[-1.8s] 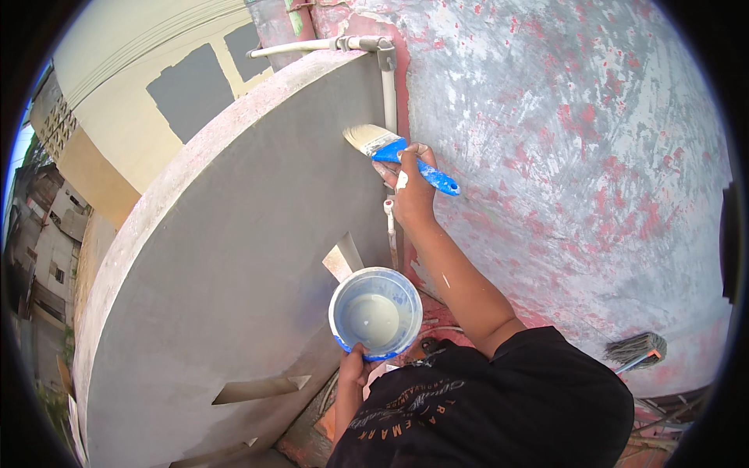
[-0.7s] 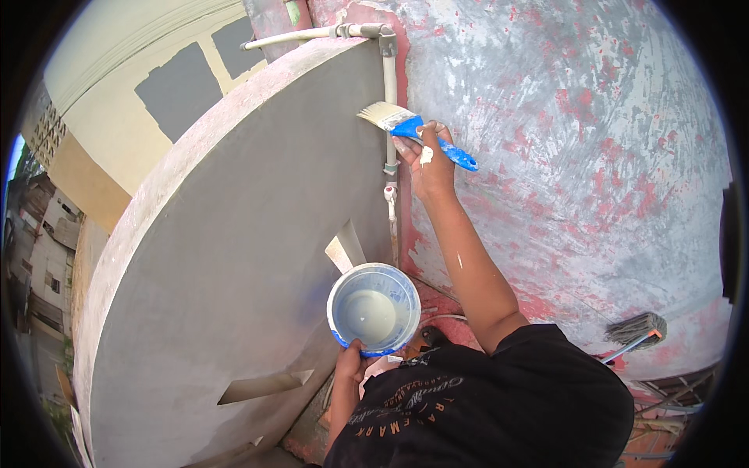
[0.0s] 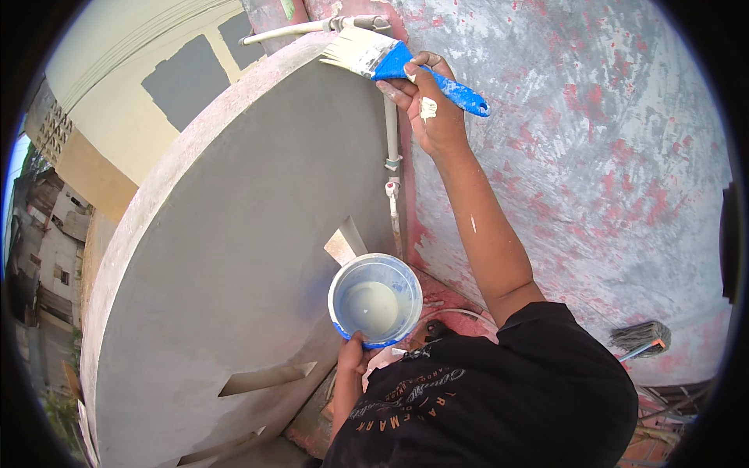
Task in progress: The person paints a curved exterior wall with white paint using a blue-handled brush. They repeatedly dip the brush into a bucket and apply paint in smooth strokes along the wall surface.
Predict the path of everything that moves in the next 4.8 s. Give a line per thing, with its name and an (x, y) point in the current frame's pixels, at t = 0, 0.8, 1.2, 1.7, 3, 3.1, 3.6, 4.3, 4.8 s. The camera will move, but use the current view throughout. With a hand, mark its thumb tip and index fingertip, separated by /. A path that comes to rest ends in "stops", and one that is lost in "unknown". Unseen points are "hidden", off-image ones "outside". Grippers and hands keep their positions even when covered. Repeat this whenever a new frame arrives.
blue-handled paintbrush: (400, 68) (398, 166) (402, 94) (431, 131) (385, 226) (386, 228) (385, 213) (391, 227) (391, 211)
small blue paint bucket: (374, 301) (372, 295) (375, 291) (376, 292) (352, 348) (352, 350) (351, 353) (353, 345) (354, 346)
left hand: (365, 335)/(365, 323) (364, 331)/(363, 319) (365, 326)/(367, 316) (367, 327)/(366, 316) (341, 379)/(340, 367) stops
right hand: (412, 84)/(415, 77) (400, 162)/(403, 157) (413, 109)/(415, 102) (438, 139)/(440, 135) (398, 232)/(387, 224) (398, 233)/(387, 224) (392, 212)/(386, 208) (398, 226)/(389, 220) (399, 212)/(390, 204)

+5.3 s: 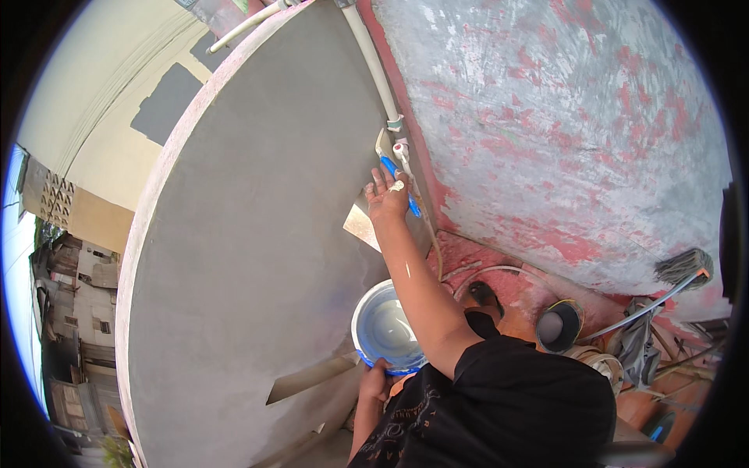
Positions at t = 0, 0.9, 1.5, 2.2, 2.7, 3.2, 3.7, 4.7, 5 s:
blue-handled paintbrush: (393, 172) (408, 186) (417, 188) (418, 197) (424, 204) (412, 210) (407, 195) (404, 196) (398, 182)
small blue paint bucket: (394, 328) (393, 329) (411, 321) (415, 322) (410, 325) (409, 326) (400, 339) (401, 338) (400, 344)
left hand: (387, 362)/(388, 351) (388, 365)/(386, 353) (403, 357)/(400, 342) (408, 358)/(403, 343) (402, 361)/(400, 347) (401, 362)/(398, 348) (391, 373)/(388, 361) (390, 373)/(391, 363) (390, 378)/(391, 369)
right hand: (402, 172)/(391, 167) (414, 183)/(409, 179) (425, 182)/(412, 181) (426, 192)/(413, 191) (429, 195)/(415, 194) (421, 205)/(409, 200) (418, 194)/(404, 187) (412, 200)/(404, 197) (405, 185)/(397, 180)

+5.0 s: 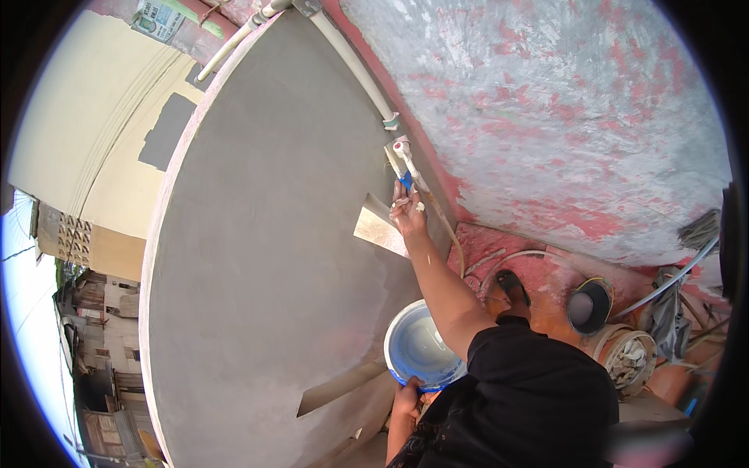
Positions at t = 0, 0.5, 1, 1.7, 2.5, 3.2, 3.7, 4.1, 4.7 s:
blue-handled paintbrush: (406, 181) (421, 202) (418, 195) (417, 201) (409, 132) (336, 47) (421, 201) (400, 186) (468, 255)
small blue paint bucket: (427, 345) (424, 346) (430, 341) (427, 340) (430, 335) (432, 323) (432, 332) (426, 330) (429, 308)
left hand: (420, 380)/(420, 371) (416, 382)/(416, 371) (419, 377)/(419, 367) (418, 374)/(416, 363) (422, 370)/(418, 357) (424, 360)/(423, 348) (423, 366)/(422, 356) (421, 366)/(420, 354) (418, 346)/(416, 333)
right hand: (414, 183)/(405, 179) (428, 205)/(424, 202) (428, 197)/(421, 195) (416, 198)/(416, 195) (411, 130)/(405, 123) (341, 45)/(333, 42) (419, 202)/(416, 198) (396, 186)/(391, 181) (472, 241)/(463, 244)

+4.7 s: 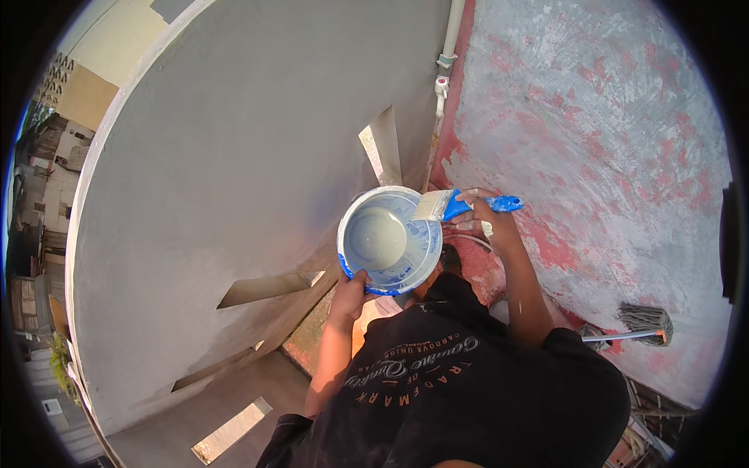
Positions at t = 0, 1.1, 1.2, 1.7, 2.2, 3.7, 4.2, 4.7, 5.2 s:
blue-handled paintbrush: (461, 206) (429, 206) (430, 201) (445, 184) (474, 201) (479, 208) (503, 182) (518, 167) (503, 130)
small blue paint bucket: (390, 240) (421, 202) (423, 202) (425, 195) (421, 199) (404, 203) (417, 206) (426, 204) (418, 205)
left hand: (365, 273)/(366, 260) (411, 235)/(394, 222) (414, 233)/(387, 226) (418, 226)/(388, 219) (410, 225)/(376, 218) (393, 234)/(380, 223) (407, 236)/(397, 226) (415, 235)/(402, 222) (408, 234)/(399, 219)
right hand: (471, 195)/(460, 195) (423, 197)/(425, 199) (424, 195)/(425, 195) (445, 180)/(442, 182) (471, 196)/(471, 196) (491, 214)/(485, 212) (515, 184)/(511, 175) (541, 150)/(528, 157) (541, 132)/(511, 128)

